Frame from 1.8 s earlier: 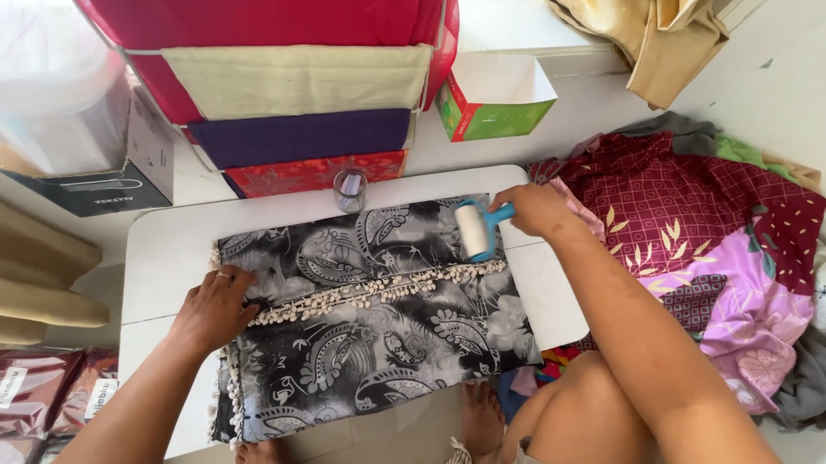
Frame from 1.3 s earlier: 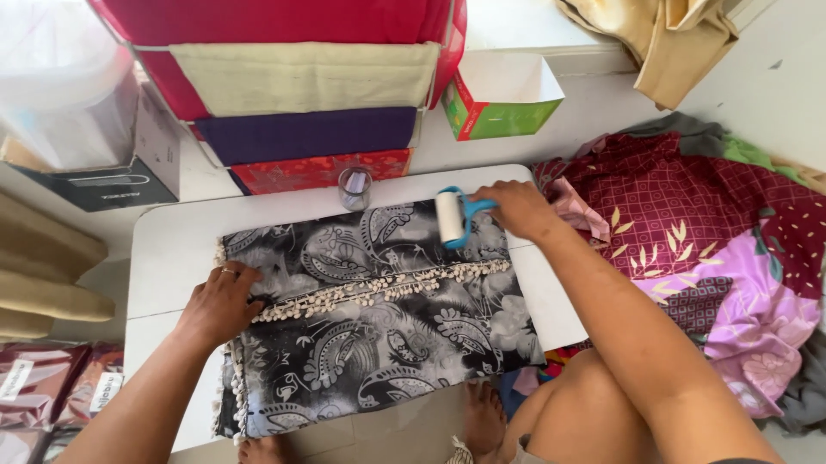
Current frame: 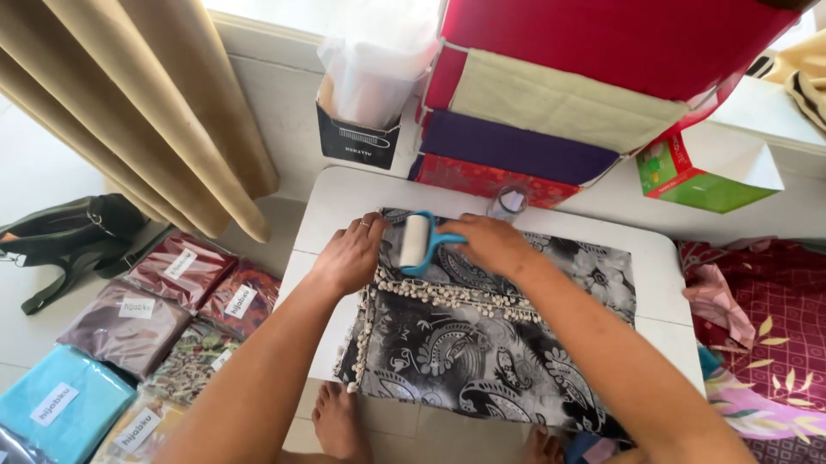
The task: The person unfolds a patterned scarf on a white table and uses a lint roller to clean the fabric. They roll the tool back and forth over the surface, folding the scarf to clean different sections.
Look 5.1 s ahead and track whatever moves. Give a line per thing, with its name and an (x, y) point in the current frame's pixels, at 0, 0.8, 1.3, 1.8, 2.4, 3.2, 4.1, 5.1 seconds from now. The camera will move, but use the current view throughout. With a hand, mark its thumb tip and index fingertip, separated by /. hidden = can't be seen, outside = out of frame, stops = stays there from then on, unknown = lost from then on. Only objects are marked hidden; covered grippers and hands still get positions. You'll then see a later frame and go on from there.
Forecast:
blue lint roller: (425, 241) (468, 251) (634, 285) (617, 266) (619, 312) (598, 266) (553, 275) (486, 261)
left hand: (366, 250)/(382, 226) (375, 275)/(382, 267) (375, 279)/(380, 265) (392, 264)/(392, 259) (389, 275)/(394, 266) (389, 280)/(393, 273) (386, 282)/(393, 275) (378, 270)/(386, 269)
right hand: (457, 247)/(442, 230) (502, 265)/(489, 245) (676, 294)/(655, 278) (640, 281)/(641, 269) (643, 321)/(641, 316) (615, 289)/(619, 285) (591, 287)/(570, 269) (514, 265)/(495, 252)

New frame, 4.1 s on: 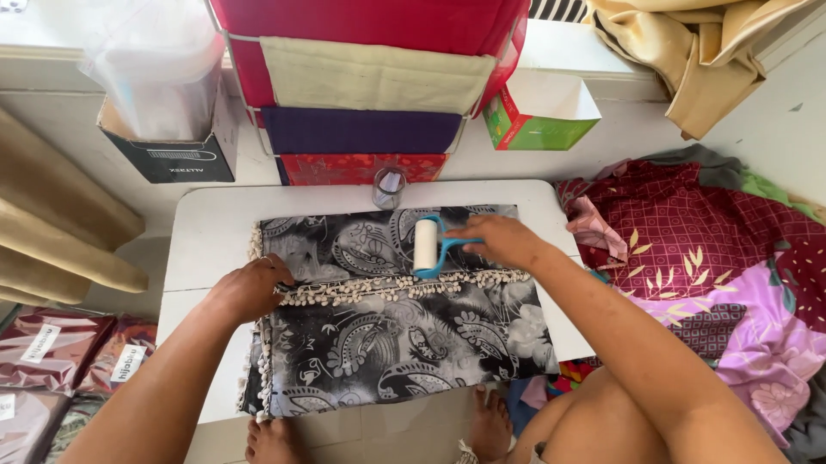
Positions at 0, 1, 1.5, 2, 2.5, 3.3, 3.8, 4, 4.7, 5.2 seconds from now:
blue lint roller: (436, 245) (372, 249) (306, 254) (279, 236) (360, 233) (503, 225) (492, 317) (558, 320) (423, 329) (357, 329)
left hand: (279, 298)/(287, 288) (264, 289)/(275, 285) (252, 285)/(259, 263) (259, 290)/(261, 254) (272, 302)/(270, 271) (271, 300)/(273, 268) (274, 338)/(290, 292) (262, 338)/(280, 292) (264, 351)/(262, 317) (284, 372)/(289, 338)
right hand: (470, 247)/(450, 235) (397, 246)/(379, 238) (330, 252)/(309, 245) (313, 232)/(290, 222) (391, 241)/(381, 232) (535, 228)/(514, 220) (531, 324)/(509, 315) (587, 325)/(563, 316) (461, 324)/(434, 320) (390, 332)/(368, 329)

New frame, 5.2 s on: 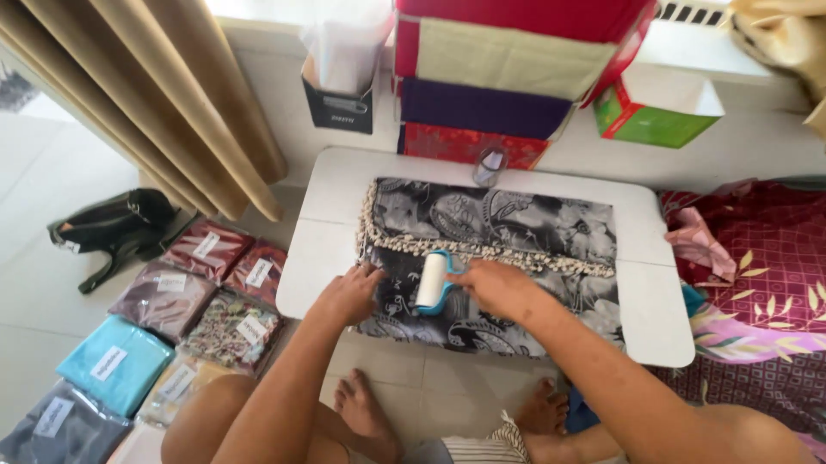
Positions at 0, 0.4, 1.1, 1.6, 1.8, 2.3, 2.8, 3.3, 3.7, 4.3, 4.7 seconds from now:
blue lint roller: (440, 282) (426, 286) (433, 292) (625, 337) (621, 337) (455, 316) (407, 307) (588, 340) (641, 348) (616, 327) (576, 356)
left hand: (371, 306)/(381, 280) (368, 298)/(367, 283) (362, 322)/(372, 270) (356, 336)/(373, 268) (352, 341)/(372, 263) (361, 293)/(375, 258) (360, 306)/(374, 272) (361, 315)/(374, 274) (373, 313)/(385, 284) (382, 321)/(391, 296) (377, 319)/(383, 301)
right hand: (468, 291)/(449, 285) (446, 286)/(430, 284) (466, 306)/(446, 294) (661, 352)/(639, 338) (662, 353)/(631, 335) (485, 328)/(461, 315) (441, 324)/(418, 311) (627, 357)/(603, 344) (669, 370)/(653, 350) (633, 345)/(629, 330) (608, 375)/(590, 362)

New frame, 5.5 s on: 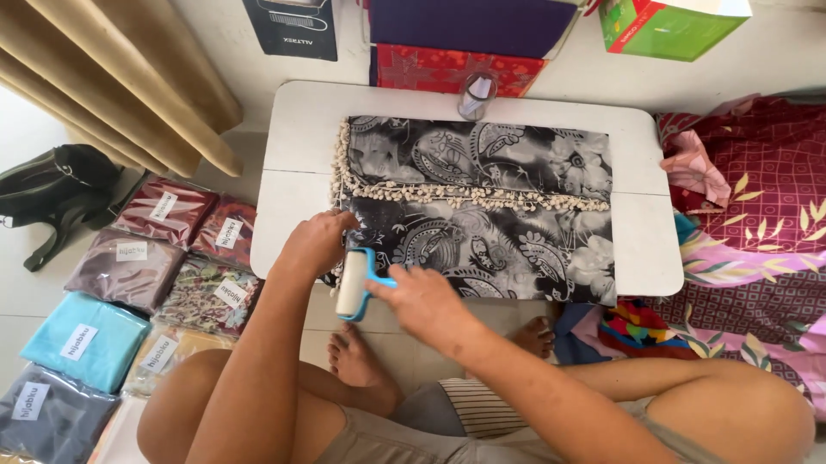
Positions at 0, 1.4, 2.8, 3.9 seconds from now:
blue lint roller: (361, 284) (431, 228) outside outside
left hand: (336, 241)/(352, 231) (337, 242)/(348, 215) (403, 263)/(408, 254) (385, 292)/(403, 275)
right hand: (395, 294)/(369, 287) (466, 240)/(448, 229) (688, 16)/outside (624, 291)/(611, 285)

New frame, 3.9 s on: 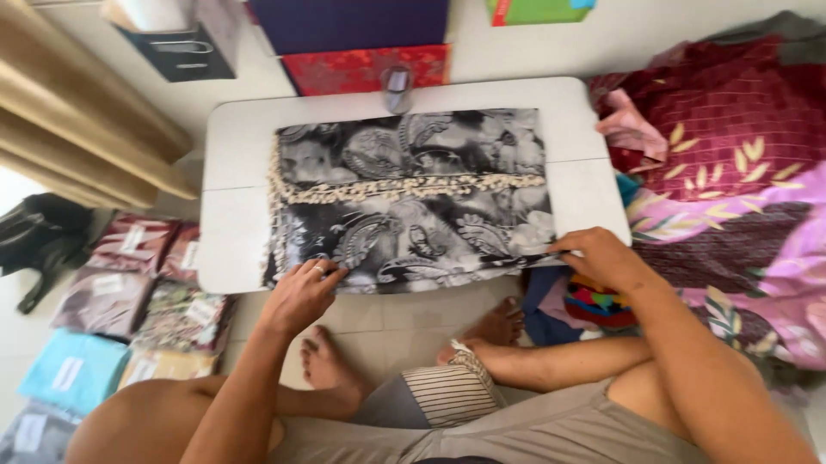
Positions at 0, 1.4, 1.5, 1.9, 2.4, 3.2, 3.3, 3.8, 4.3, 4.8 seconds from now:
blue lint roller: outside outside outside outside outside outside outside outside (407, 165) (479, 162)
left hand: (330, 293)/(342, 273) (276, 178)/(280, 174) (281, 171)/(287, 169) (286, 161)/(283, 157) (339, 189)/(334, 167) (331, 202)/(345, 179) (352, 229)/(341, 189) (316, 209)/(323, 190) (305, 224)/(317, 192) (307, 238)/(315, 192)
right hand: (565, 258)/(552, 254) (547, 146)/(544, 140) (543, 148)/(541, 145) (534, 137)/(531, 140) (473, 163)/(490, 133) (457, 128)/(473, 81) (496, 18)/outside outside (432, 162)/(414, 148) (509, 159)/(488, 149)

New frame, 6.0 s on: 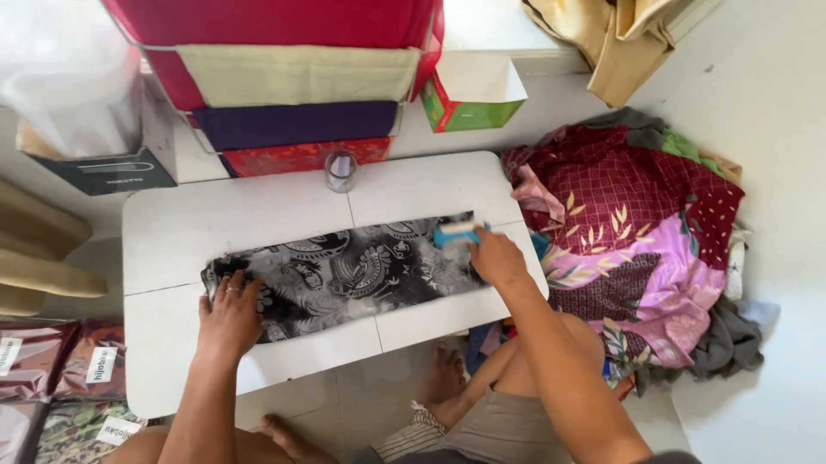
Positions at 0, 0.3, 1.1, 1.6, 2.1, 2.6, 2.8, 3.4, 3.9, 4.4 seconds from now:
blue lint roller: (462, 233) (460, 252) (420, 250) (419, 248) (371, 239) (302, 280) (260, 287) (255, 274) (235, 270) (339, 244)
left hand: (259, 317)/(256, 282) (265, 316)/(259, 284) (252, 323)/(256, 280) (254, 325)/(260, 284) (234, 312)/(255, 285) (224, 298)/(219, 265) (222, 293)/(220, 263) (214, 303)/(212, 274) (216, 300)/(207, 262) (225, 304)/(227, 269)
right hand: (475, 246)/(478, 233) (479, 259)/(483, 248) (430, 271)/(436, 252) (429, 262)/(435, 248) (400, 250)/(388, 227) (331, 279)/(309, 269) (288, 279)/(264, 273) (276, 263)/(254, 259) (265, 260)/(237, 256) (371, 239)/(344, 234)

